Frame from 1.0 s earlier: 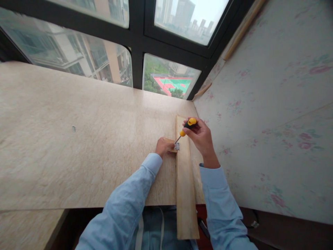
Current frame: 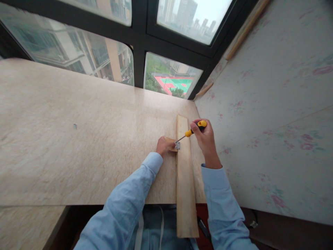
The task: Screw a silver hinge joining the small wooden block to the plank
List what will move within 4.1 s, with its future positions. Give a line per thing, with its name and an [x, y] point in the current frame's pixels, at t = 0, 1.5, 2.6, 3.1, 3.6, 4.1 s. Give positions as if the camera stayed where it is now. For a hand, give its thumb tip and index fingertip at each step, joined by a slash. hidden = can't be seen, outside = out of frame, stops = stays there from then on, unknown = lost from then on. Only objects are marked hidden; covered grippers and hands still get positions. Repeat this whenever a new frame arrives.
right hand: [191, 124]/[196, 122] [189, 124]/[188, 118] [187, 136]/[184, 124] [187, 127]/[191, 125] [186, 126]/[194, 122] [182, 130]/[191, 124]

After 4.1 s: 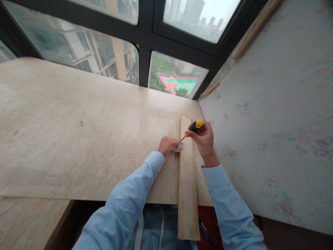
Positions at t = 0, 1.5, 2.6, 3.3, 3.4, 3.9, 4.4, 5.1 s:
yellow and black screwdriver: [190, 130] [208, 135] [214, 151] [202, 162] [201, 162] [202, 160] [204, 156] [202, 156]
left hand: [178, 144]/[175, 142] [179, 144]/[175, 140] [172, 143]/[169, 139] stops
right hand: [186, 130]/[195, 124] [205, 126]/[209, 129] [221, 136]/[217, 141] [201, 156]/[202, 151] [200, 156]/[201, 151] [197, 154]/[200, 147] [201, 152]/[201, 148] [200, 152]/[201, 150]

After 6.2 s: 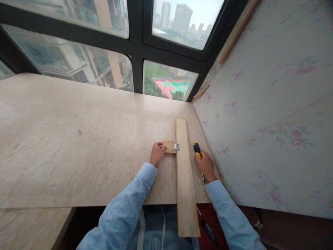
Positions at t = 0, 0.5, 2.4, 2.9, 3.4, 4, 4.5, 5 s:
small silver screw: [80, 132] [80, 132] [79, 135] [80, 142] [110, 130] [180, 144] [178, 147] [177, 148]
right hand: [197, 154]/[197, 152] [196, 153]/[198, 150] [82, 135]/[87, 136] [85, 141]/[86, 142] [113, 129]/[118, 129] [181, 145]/[180, 146] [179, 149]/[177, 149] [178, 149]/[176, 150]

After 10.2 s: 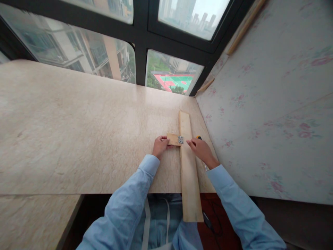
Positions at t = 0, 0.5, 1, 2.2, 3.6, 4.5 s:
yellow and black screwdriver: [201, 147] [201, 149] [215, 134] [198, 129] [200, 128] [196, 129]
right hand: [189, 141]/[190, 147] [199, 149]/[200, 147] [215, 134]/[210, 133] [193, 134]/[192, 129] [195, 129]/[202, 122] [190, 133]/[195, 123]

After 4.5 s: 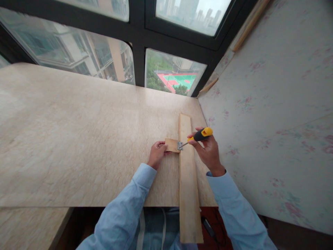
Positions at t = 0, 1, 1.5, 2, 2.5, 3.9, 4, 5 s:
right hand: [189, 141]/[195, 129] [193, 134]/[198, 123] [184, 140]/[192, 133] [191, 139]/[197, 128] [194, 139]/[201, 124] [191, 140]/[196, 128] [188, 140]/[196, 128] [189, 137]/[197, 124]

